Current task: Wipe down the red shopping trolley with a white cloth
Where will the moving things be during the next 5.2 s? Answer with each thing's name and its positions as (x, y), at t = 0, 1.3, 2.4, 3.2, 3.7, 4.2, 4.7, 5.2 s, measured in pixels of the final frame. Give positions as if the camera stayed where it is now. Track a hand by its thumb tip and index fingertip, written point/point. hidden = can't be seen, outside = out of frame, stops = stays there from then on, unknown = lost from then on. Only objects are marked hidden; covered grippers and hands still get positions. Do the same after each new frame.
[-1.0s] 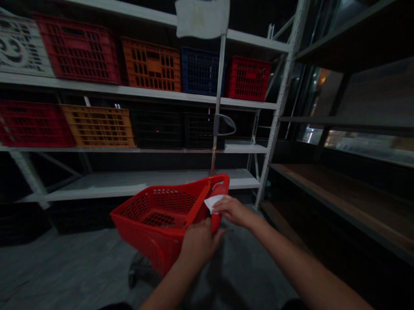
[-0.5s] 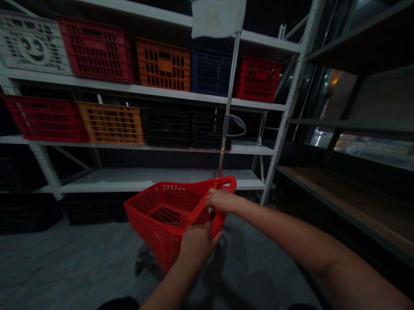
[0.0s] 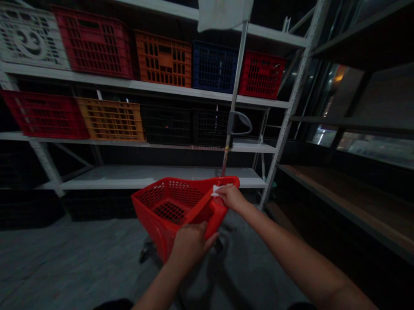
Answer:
red shopping trolley: (180, 211) (182, 210) (184, 208) (186, 209) (187, 211) (187, 212) (191, 212) (192, 213)
white cloth: (216, 190) (220, 208) (232, 193) (222, 190) (205, 202) (206, 200) (220, 194) (237, 193)
left hand: (216, 233)/(206, 231) (212, 233)/(203, 227) (208, 236)/(201, 229) (196, 244)/(190, 232) unknown
right hand: (219, 195)/(212, 196) (225, 217)/(220, 213) (235, 193)/(234, 191) (224, 188)/(221, 191) (203, 204)/(201, 206) (206, 198)/(203, 202) (225, 193)/(222, 197) (241, 192)/(240, 194)

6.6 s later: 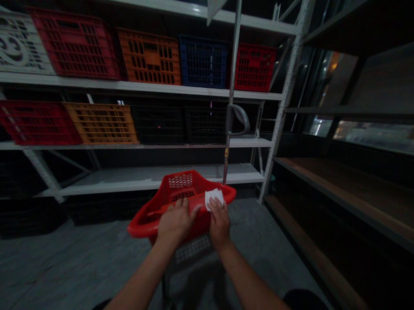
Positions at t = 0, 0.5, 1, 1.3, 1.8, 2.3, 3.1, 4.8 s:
white cloth: (214, 198) (231, 190) (206, 204) (210, 211) (233, 192) (228, 209) (232, 200) (235, 196)
left hand: (198, 207)/(187, 200) (192, 212)/(184, 202) (185, 216)/(180, 205) (183, 216)/(178, 206) (181, 216)/(177, 206) (178, 219)/(176, 207) (183, 215)/(180, 205) (190, 221)/(183, 208)
right hand: (216, 212)/(208, 204) (238, 197)/(230, 194) (211, 207)/(208, 207) (214, 214)/(212, 212) (235, 191)/(231, 191) (229, 209)/(224, 212) (239, 202)/(234, 199) (234, 197)/(235, 196)

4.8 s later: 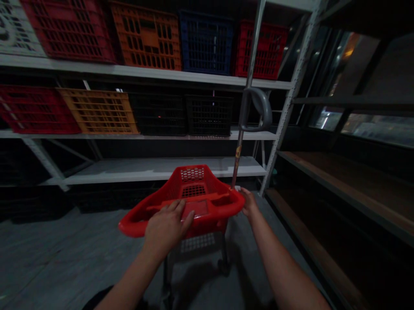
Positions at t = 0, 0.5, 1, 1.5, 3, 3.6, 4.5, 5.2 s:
red shopping trolley: (189, 205) (192, 204) (193, 205) (192, 203) (189, 211) (188, 210) (187, 220) (188, 221)
white cloth: (238, 189) (240, 199) (232, 208) (209, 215) (225, 202) (225, 206) (148, 213) (151, 208)
left hand: (192, 212)/(185, 199) (179, 212)/(177, 199) (163, 204)/(168, 193) (200, 228)/(189, 231) (164, 217)/(148, 224) (157, 220)/(142, 225) (137, 240)/(120, 242) (143, 244)/(126, 246)
right hand: (237, 190)/(237, 189) (239, 198)/(238, 200) (230, 202)/(226, 200) (212, 214)/(204, 209) (222, 203)/(217, 201) (224, 203)/(220, 203) (145, 233)/(142, 234) (155, 215)/(151, 219)

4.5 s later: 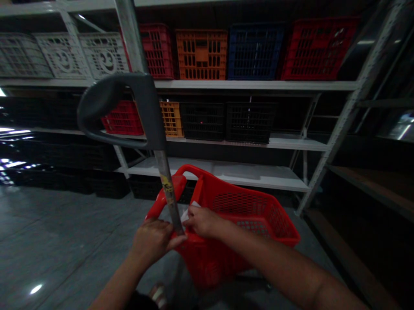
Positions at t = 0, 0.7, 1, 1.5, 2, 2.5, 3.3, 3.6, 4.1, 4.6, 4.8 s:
red shopping trolley: (226, 228) (228, 230) (231, 230) (237, 234) (240, 231) (241, 230) (243, 227) (242, 224) (243, 228) (237, 222) (232, 220)
white cloth: (190, 212) (192, 207) (195, 205) (198, 203) (202, 200) (202, 203) (240, 226) (229, 222) (275, 235) (282, 239) (295, 247)
left hand: (183, 237)/(169, 234) (189, 243)/(174, 240) (191, 243)/(177, 240) (195, 239)/(180, 238) (198, 235)/(182, 235) (200, 229)/(186, 227) (202, 219)/(188, 217) (200, 214)/(187, 213) (206, 224)/(199, 224) (241, 225)/(230, 228) (236, 223)/(225, 226)
right hand: (188, 231)/(185, 231) (196, 215)/(192, 217) unknown

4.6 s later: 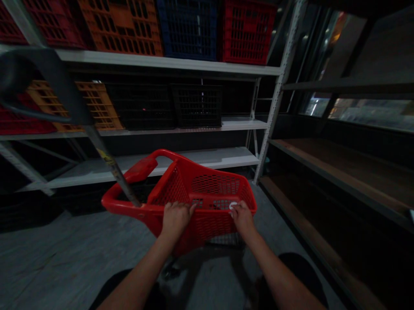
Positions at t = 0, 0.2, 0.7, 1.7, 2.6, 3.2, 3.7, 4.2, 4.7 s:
red shopping trolley: (193, 205) (188, 204) (181, 203) (171, 205) (170, 208) (173, 207) (170, 213) (171, 215) (172, 217)
white cloth: (233, 206) (242, 209) (241, 215) (229, 221) (229, 201) (225, 232) (177, 232) (177, 235) (186, 237)
left hand: (195, 206)/(187, 212) (191, 206)/(182, 212) (180, 206)/(171, 212) (221, 224)/(214, 230) (212, 231)/(207, 238) (224, 236)/(221, 216) (182, 228)/(180, 226) (185, 228)/(179, 228) (193, 231)/(188, 231)
right hand: (234, 209)/(230, 208) (244, 210)/(238, 208) (242, 217)/(236, 215) (231, 230)/(224, 228) (229, 203)/(225, 204) (226, 230)/(223, 230) (210, 225)/(214, 226) (187, 184)/(190, 185) (186, 183)/(188, 185)

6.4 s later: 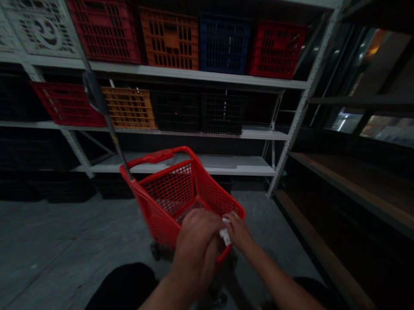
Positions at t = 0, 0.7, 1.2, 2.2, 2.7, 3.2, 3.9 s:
red shopping trolley: (182, 205) (194, 212) (203, 201) (205, 199) (204, 200) stops
white cloth: (225, 232) (221, 244) (186, 252) (187, 241) (195, 244) (213, 237) (236, 229)
left hand: (209, 226)/(214, 218) (193, 229)/(195, 230) (183, 217)/(184, 204) (185, 216)/(187, 203) (185, 218)/(188, 205) (184, 218)/(188, 205) (220, 238)/(210, 244)
right hand: (225, 225)/(221, 220) (226, 236)/(219, 231) (184, 262)/(179, 256) (190, 245)/(186, 244) (201, 245)/(197, 251) unknown

